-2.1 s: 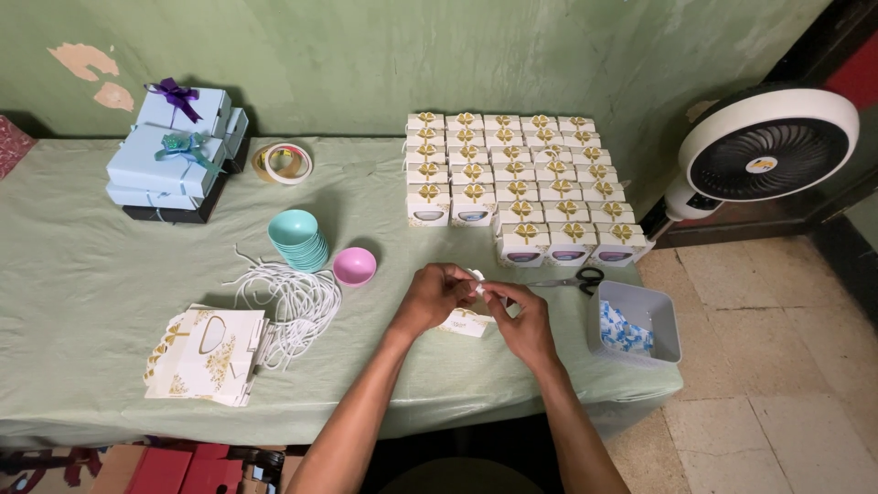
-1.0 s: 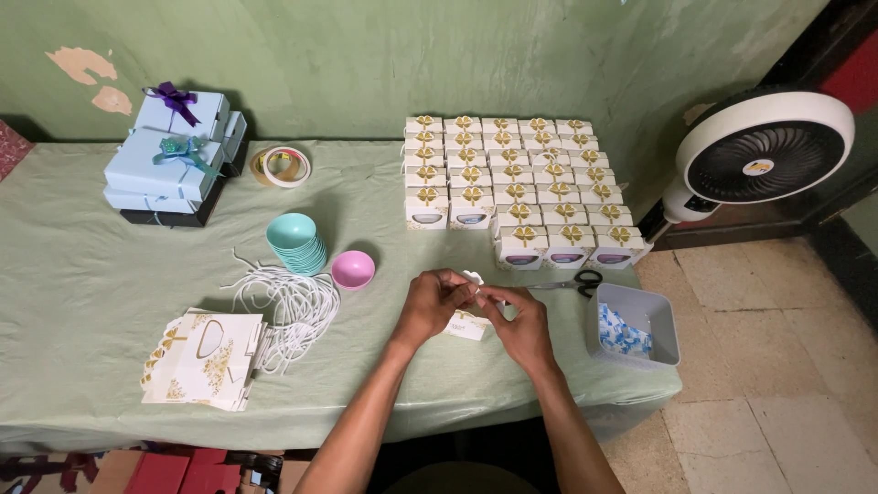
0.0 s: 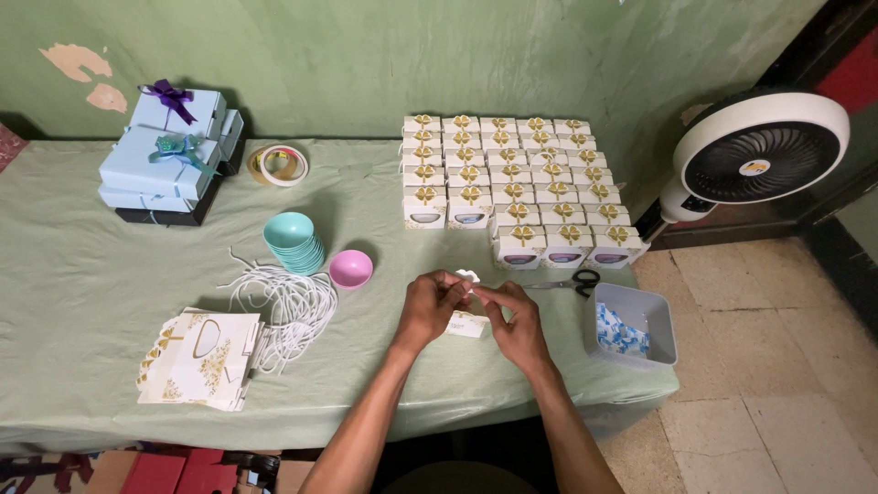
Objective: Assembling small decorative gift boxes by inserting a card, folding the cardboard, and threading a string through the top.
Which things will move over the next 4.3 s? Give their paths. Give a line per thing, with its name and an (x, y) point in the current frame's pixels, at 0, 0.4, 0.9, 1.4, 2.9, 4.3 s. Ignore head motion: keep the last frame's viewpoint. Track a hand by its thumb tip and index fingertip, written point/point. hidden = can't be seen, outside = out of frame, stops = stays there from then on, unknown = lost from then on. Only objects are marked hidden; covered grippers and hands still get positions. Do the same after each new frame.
white and gold gift box: (466, 321) (466, 320) (467, 320) (468, 320) (479, 308) (475, 297)
white string: hidden hidden hidden hidden (512, 330) (531, 324)
right hand: (489, 302)/(473, 292) (484, 301)/(475, 286) (480, 299)/(475, 291) (484, 300)/(473, 286) (513, 318)/(525, 299) (542, 367)/(517, 355)

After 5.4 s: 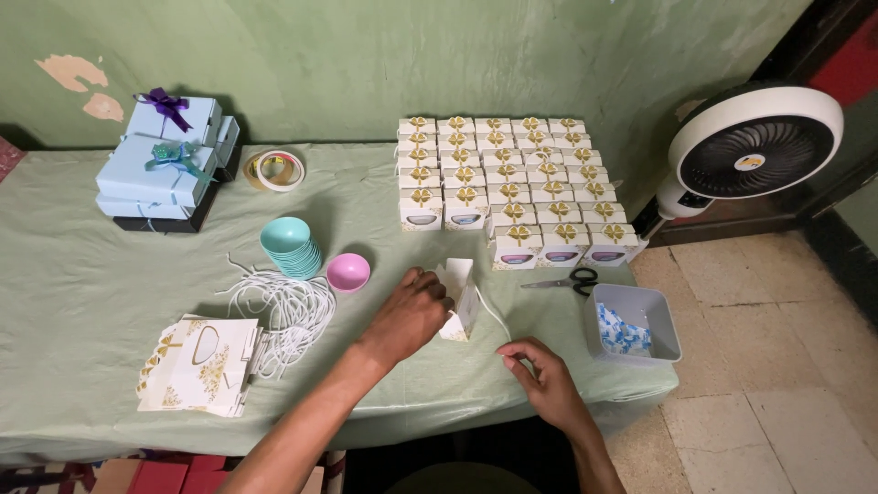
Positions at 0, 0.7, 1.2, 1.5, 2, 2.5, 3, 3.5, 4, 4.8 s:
white string: (497, 318) (476, 311) (475, 314) (475, 315) (475, 323) (475, 318) (476, 324) (476, 324) (477, 325) (488, 320)
left hand: (441, 308)/(435, 318) (457, 312)/(442, 319) (468, 317)/(462, 324) (467, 319)/(462, 321) (465, 317)/(459, 322) (466, 320)/(460, 323) (465, 321)/(464, 320) (468, 321)/(468, 316) (470, 324)/(479, 314) (476, 321)/(495, 309)
right hand: (506, 359)/(498, 355) (480, 326)/(490, 310) (479, 325)/(484, 312) (479, 327)/(484, 312) (474, 331)/(487, 310) (477, 330)/(488, 309) (479, 331)/(490, 307) (480, 334)/(490, 310) (483, 329)/(487, 316) (487, 325)/(497, 311)

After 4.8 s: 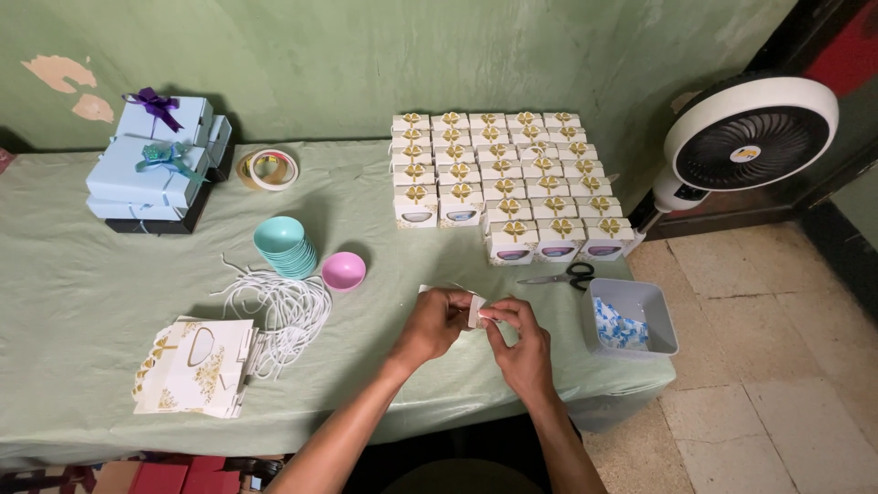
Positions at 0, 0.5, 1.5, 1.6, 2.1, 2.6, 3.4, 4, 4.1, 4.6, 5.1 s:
white and gold gift box: (466, 309) (470, 309) (464, 303) (464, 301) (463, 298) (467, 302) (466, 305) (467, 303) (467, 303) (460, 300) (455, 290)
white string: (484, 317) (488, 317) (495, 314) (496, 312) hidden hidden hidden (519, 313) (519, 313) (495, 327) (492, 306)
left hand: (473, 318)/(491, 306) (477, 318)/(490, 309) (485, 316)/(491, 314) (487, 315)/(491, 314) (489, 317)/(492, 325) (490, 314)/(488, 323) (491, 319)/(493, 321) (493, 316)/(492, 323) (495, 317)/(495, 322) (490, 334)/(479, 317) (470, 316)/(471, 304)
right hand: (483, 322)/(493, 308) (493, 322)/(501, 306) (496, 320)/(510, 307) (497, 321)/(511, 306) (492, 315)/(512, 303) (507, 314)/(517, 305) (509, 314)/(519, 305) (512, 316)/(518, 307) (516, 322)/(520, 305) (498, 329)/(508, 308) (494, 334)/(485, 327)

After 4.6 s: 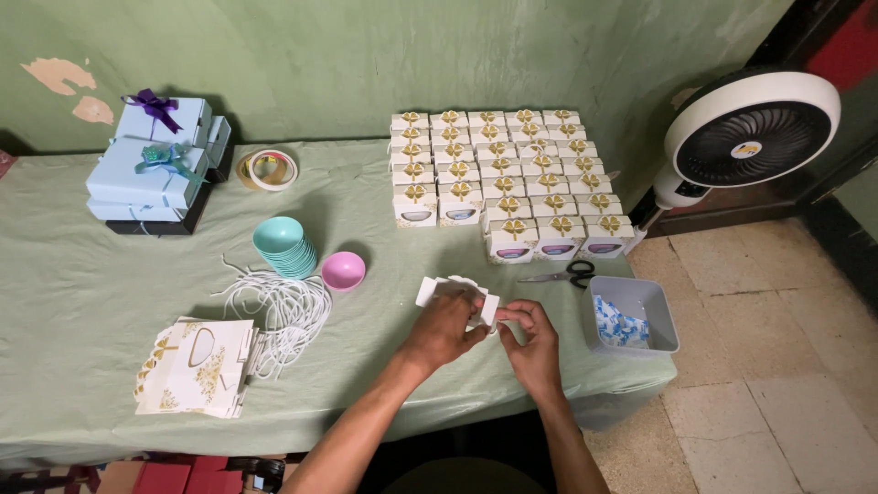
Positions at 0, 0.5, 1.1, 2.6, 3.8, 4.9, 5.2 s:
white string: (495, 325) (492, 304) (488, 299) (484, 312) (489, 303) (484, 313) (485, 313)
left hand: (490, 332)/(479, 315) (470, 315)/(471, 302) (463, 305)/(461, 295) (468, 306)/(463, 309) (471, 304)/(465, 304) (483, 322)/(479, 321) (487, 321)/(485, 314)
right hand: (498, 327)/(508, 306) (494, 332)/(486, 325) (492, 332)/(488, 328) (479, 318)/(487, 310) (479, 314)/(499, 313) (485, 316)/(496, 312) (482, 316)/(503, 308)

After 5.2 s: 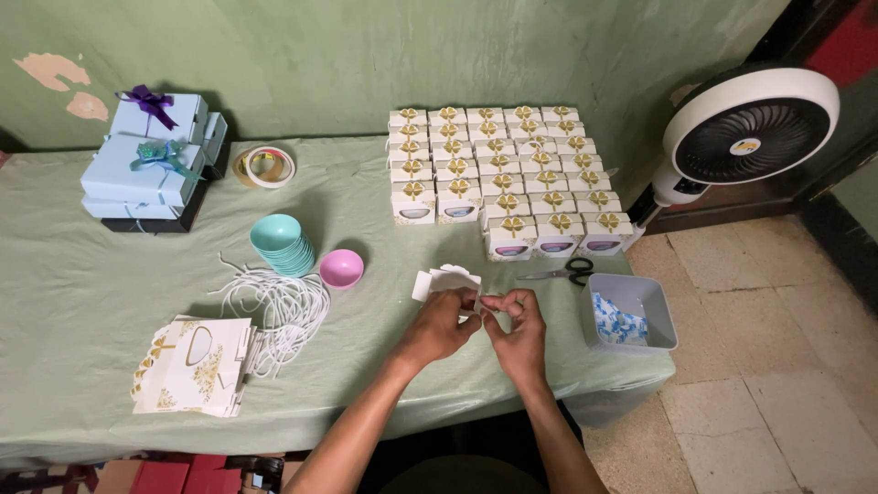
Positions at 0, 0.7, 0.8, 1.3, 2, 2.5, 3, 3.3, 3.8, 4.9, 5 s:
right hand: (482, 313)/(502, 305) (482, 312)/(498, 305) (483, 312)/(498, 306) (487, 306)/(503, 301) (486, 306)/(507, 304) (487, 304)/(513, 303) (489, 303)/(515, 301) (491, 301)/(516, 300) (489, 300)/(515, 302) (493, 301)/(512, 302) (501, 301)/(516, 301)

